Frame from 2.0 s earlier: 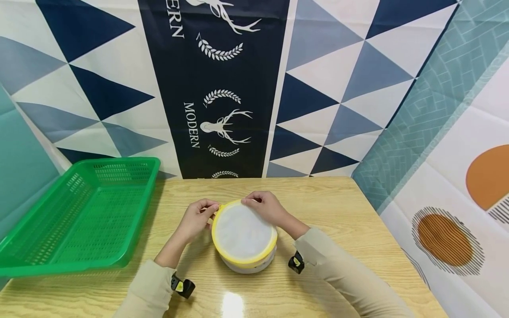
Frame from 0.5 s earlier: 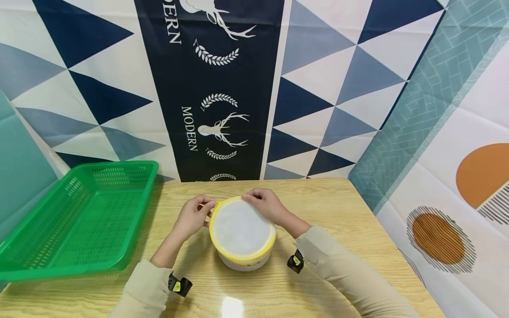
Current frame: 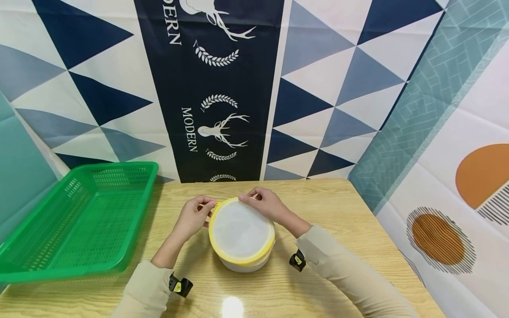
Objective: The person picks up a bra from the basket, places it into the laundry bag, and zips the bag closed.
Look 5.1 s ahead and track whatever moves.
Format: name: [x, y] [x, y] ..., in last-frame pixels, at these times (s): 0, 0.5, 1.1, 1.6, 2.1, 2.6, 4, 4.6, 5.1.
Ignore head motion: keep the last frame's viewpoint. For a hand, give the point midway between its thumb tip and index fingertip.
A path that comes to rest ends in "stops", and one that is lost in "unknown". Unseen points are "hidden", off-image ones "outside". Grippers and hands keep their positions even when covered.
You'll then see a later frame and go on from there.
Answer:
white mesh laundry bag with yellow trim: [241, 233] [243, 233] [242, 233] [242, 230] [241, 228] [241, 226] [243, 223] [245, 223] [247, 225]
left hand: [224, 202] [225, 202] [225, 202] [224, 200] [224, 196] [224, 192] [223, 190] [226, 190] [228, 190]
right hand: [251, 199] [244, 201] [245, 201] [246, 198] [247, 196] [248, 193] [266, 197] [267, 197] [252, 184]

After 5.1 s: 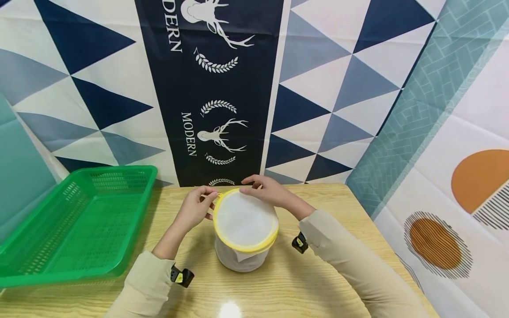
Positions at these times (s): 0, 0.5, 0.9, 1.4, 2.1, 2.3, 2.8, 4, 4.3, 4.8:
right hand: [250, 187] [245, 196] [244, 197] [246, 196] stops

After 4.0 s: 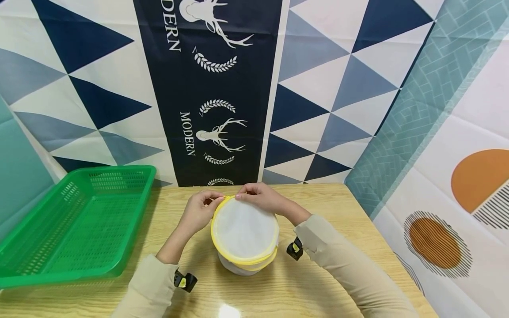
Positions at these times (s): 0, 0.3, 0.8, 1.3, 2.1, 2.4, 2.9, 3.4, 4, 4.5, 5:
white mesh laundry bag with yellow trim: [244, 233] [245, 233] [245, 234] [244, 236] [247, 236] [247, 237] [244, 235] [239, 236] [230, 239] [229, 237] [234, 238]

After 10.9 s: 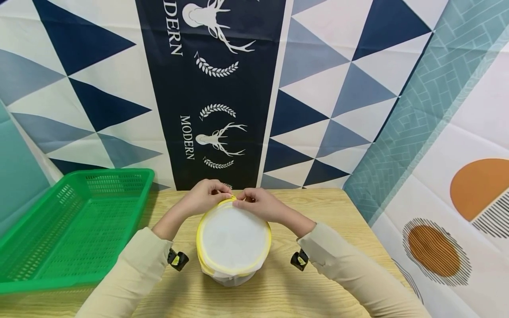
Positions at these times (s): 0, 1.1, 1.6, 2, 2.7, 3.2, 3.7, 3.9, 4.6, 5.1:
left hand: [239, 198] [237, 200] [234, 201] [235, 201] [235, 202] [235, 204] stops

